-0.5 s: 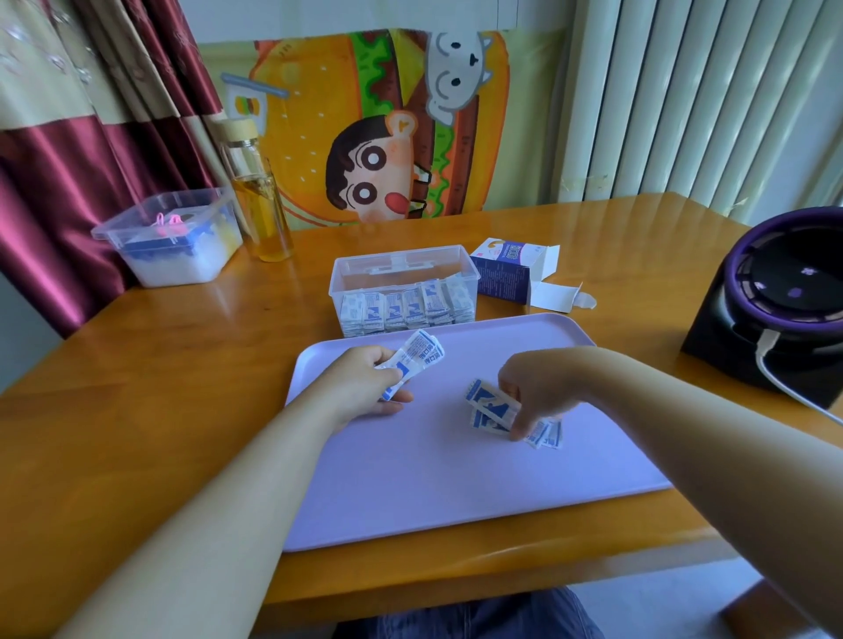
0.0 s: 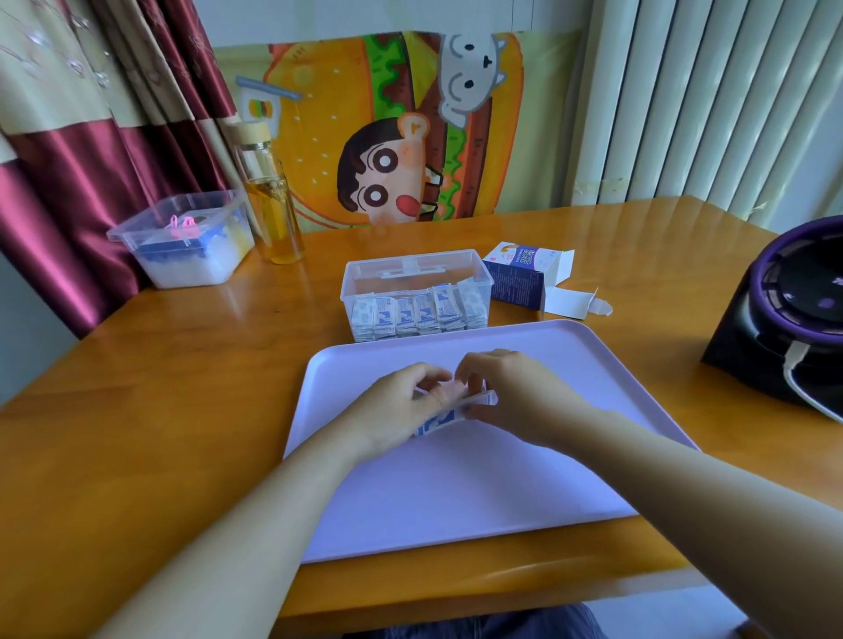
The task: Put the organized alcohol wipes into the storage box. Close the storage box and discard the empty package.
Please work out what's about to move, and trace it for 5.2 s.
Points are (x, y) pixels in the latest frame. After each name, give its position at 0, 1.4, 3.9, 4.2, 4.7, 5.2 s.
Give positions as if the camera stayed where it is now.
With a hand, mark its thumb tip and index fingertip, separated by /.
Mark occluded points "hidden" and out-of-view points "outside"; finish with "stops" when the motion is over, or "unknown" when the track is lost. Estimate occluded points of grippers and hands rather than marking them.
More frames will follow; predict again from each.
stack of blue-and-white wipe packets: (445, 406) (397, 242) hidden hidden hidden hidden
small bunch of blue-and-white wipe packets: (454, 410) (399, 237) hidden hidden hidden hidden
clear storage box with white-handled hinged lid: (418, 299) (418, 299) (417, 289) (413, 269) (419, 286) (409, 287)
left hand: (467, 383)/(459, 379) (389, 240)/(393, 258) (347, 204)/(355, 217) (313, 155)/(357, 178) (374, 259)/(390, 257) (376, 286)/(391, 258)
right hand: (460, 406)/(455, 379) (409, 228)/(409, 229) (440, 177)/(470, 175) (457, 137)/(450, 163) (418, 245)/(414, 256) (414, 294)/(404, 253)

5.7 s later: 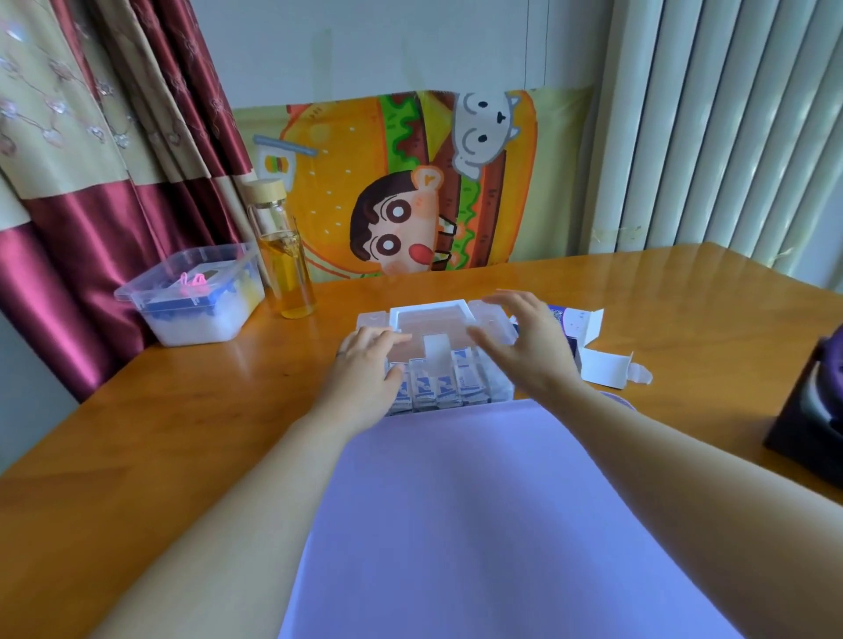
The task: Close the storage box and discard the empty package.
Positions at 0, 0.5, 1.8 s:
blue-and-white cardboard package: (577, 335) (547, 332) outside
left hand: (397, 356)/(407, 326) (398, 355)/(406, 327) outside
right hand: (471, 321)/(481, 294) (556, 355)/(546, 356) outside

